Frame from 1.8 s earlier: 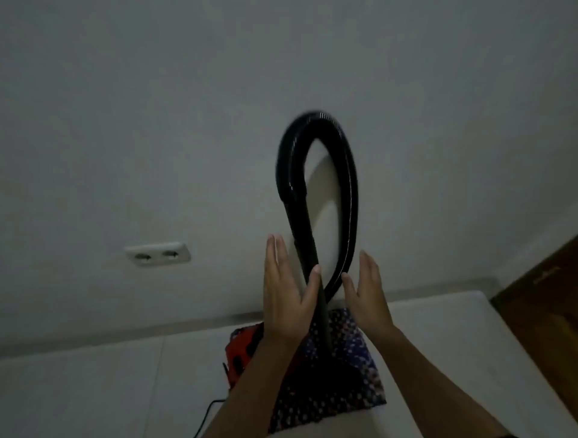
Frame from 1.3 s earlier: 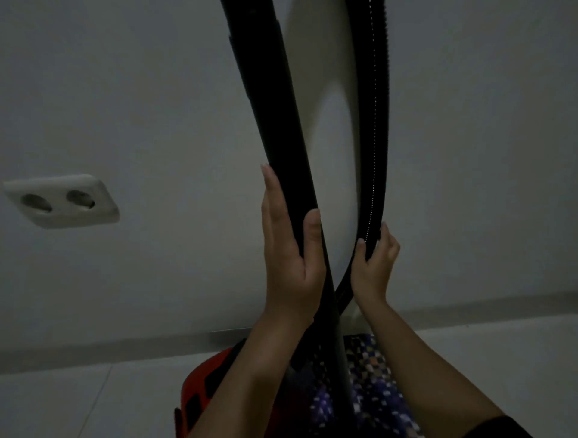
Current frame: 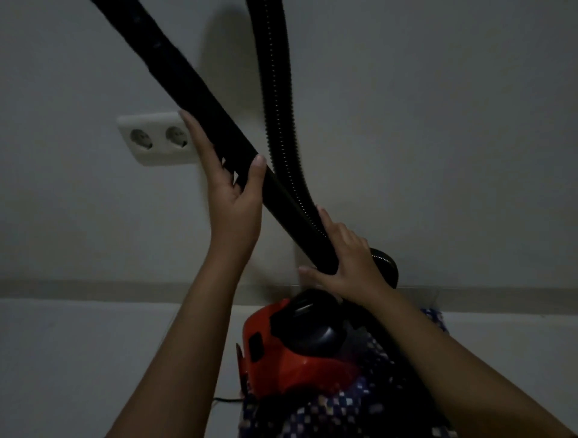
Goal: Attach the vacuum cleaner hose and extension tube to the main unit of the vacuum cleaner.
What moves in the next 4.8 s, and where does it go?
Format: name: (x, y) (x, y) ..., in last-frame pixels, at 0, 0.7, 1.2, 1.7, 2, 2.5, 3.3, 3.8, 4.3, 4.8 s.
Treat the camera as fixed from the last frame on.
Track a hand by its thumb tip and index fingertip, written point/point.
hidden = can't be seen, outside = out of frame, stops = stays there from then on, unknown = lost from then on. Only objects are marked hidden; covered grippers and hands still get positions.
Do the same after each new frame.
red and black vacuum cleaner body: (298, 348) (298, 348) (312, 364) outside outside hidden outside outside outside outside
black vacuum tube with hose and floor nozzle: (294, 217) (310, 259) (303, 285) (225, 88) hidden hidden outside outside outside outside
left hand: (258, 157)/(184, 118) (309, 317)/(295, 276) (319, 330)/(326, 301) (255, 351)/(285, 298) outside/(141, 241) unknown
right hand: (301, 268)/(324, 203) (330, 280)/(330, 225) (320, 302)/(312, 248) (266, 202)/(286, 94) unknown

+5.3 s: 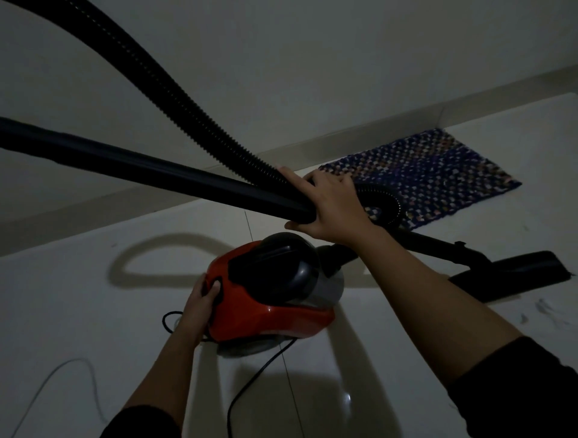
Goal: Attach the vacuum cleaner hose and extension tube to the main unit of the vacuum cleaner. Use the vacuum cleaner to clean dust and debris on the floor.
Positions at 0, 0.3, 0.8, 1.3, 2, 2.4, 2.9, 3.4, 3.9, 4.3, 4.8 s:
black vacuum tube with hose and floor nozzle: (289, 207) (300, 198) (348, 184) (401, 181) outside outside (533, 200) (393, 208) (436, 259) (539, 298) outside
left hand: (220, 279)/(216, 272) (259, 241)/(254, 229) (302, 198)/(307, 159) (401, 175)/(378, 158) unknown
right hand: (286, 223)/(283, 163) (299, 215)/(297, 149) (352, 212)/(355, 139) (413, 202)/(415, 159) outside outside (543, 206)/(513, 214) (417, 216)/(420, 228) (442, 249)/(444, 273) (548, 278)/(535, 294) outside

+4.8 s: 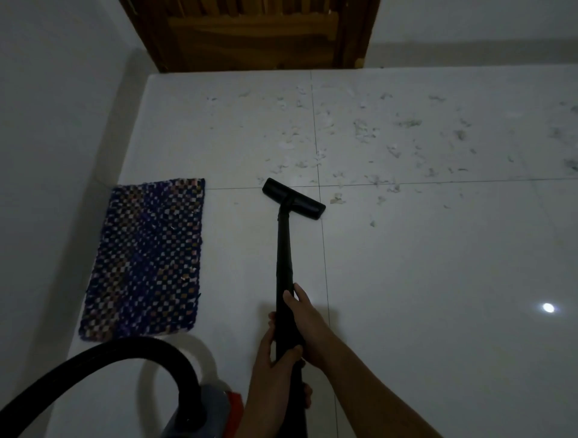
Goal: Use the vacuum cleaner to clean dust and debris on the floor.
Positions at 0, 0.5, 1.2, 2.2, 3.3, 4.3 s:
black vacuum tube with hose and floor nozzle: (285, 307) (265, 288) (226, 240) (201, 211) (185, 271) (194, 223)
left hand: (297, 348)/(278, 315) (274, 322)/(260, 291) (222, 256)/(220, 246) (198, 235)/(196, 231) (165, 300)/(178, 283) (183, 238)/(190, 233)
right hand: (281, 294)/(286, 283) (261, 275)/(263, 264) (222, 233)/(226, 225) (198, 215)/(213, 203) (191, 275)/(193, 263) (196, 231)/(212, 217)

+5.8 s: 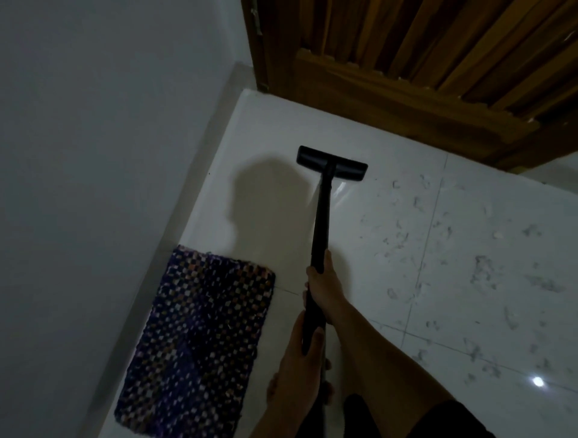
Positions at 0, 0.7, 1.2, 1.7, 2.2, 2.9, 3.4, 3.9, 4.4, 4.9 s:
black vacuum tube with hose and floor nozzle: (317, 269) (368, 217) (412, 235) (434, 230) (440, 250) (425, 289) (422, 296) (393, 314) (395, 321) (386, 346)
left hand: (319, 327)/(310, 305) (378, 258)/(369, 243) (426, 279)/(410, 259) (449, 271)/(435, 255) (456, 300)/(439, 280) (444, 350)/(434, 325) (440, 359)/(428, 334) (401, 386)/(395, 360) (408, 396)/(403, 368) (397, 426)/(408, 409)
right hand: (308, 266)/(326, 247) (358, 215)/(371, 200) (398, 233)/(412, 218) (419, 229)/(434, 214) (426, 248)/(438, 232) (409, 285)/(423, 266) (407, 292)/(421, 272) (378, 310)/(393, 287) (384, 317)/(395, 293) (372, 338)/(390, 314)

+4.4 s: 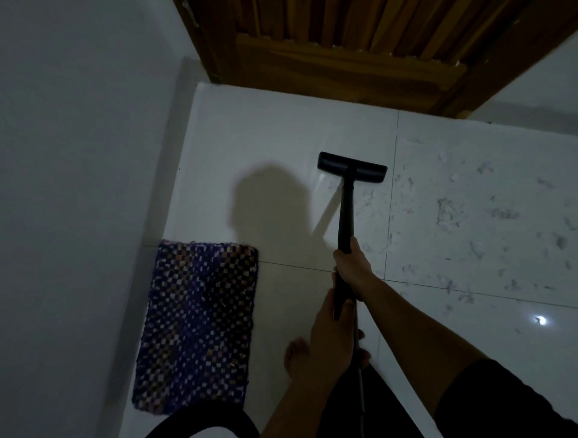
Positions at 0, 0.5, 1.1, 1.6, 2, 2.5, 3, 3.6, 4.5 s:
black vacuum tube with hose and floor nozzle: (344, 251) (339, 273) (379, 305) (372, 334) (365, 378) (373, 436) outside outside outside
left hand: (352, 301)/(351, 284) (345, 325)/(353, 311) (397, 375)/(395, 351) (386, 408)/(386, 385) outside outside outside outside outside
right hand: (338, 253)/(349, 233) (331, 273)/(347, 252) (366, 302)/(380, 279) (359, 329)/(373, 301) (353, 369)/(369, 337) (358, 421)/(375, 384) outside/(386, 420) outside outside

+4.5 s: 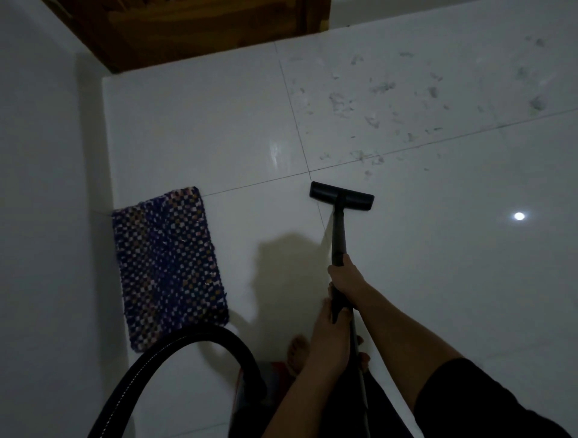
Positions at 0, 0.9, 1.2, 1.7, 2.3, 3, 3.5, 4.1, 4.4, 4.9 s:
black vacuum tube with hose and floor nozzle: (338, 264) (290, 205) (296, 198) (321, 216) (346, 211) (367, 209) (345, 185) (310, 144) (297, 111) (299, 83)
left hand: (345, 306)/(349, 295) (300, 233)/(297, 226) (308, 223)/(309, 216) (336, 246)/(336, 238) (360, 242)/(356, 231) (384, 236)/(378, 228) (360, 208)/(353, 203) (321, 160)/(316, 162) (304, 125)/(304, 124) (306, 92)/(308, 92)
right hand: (330, 270)/(339, 254) (286, 212)/(296, 195) (292, 204)/(298, 191) (316, 222)/(323, 208) (339, 216)/(347, 203) (359, 215)/(365, 206) (338, 192)/(345, 181) (306, 152)/(315, 139) (294, 122)/(304, 110) (295, 96)/(305, 84)

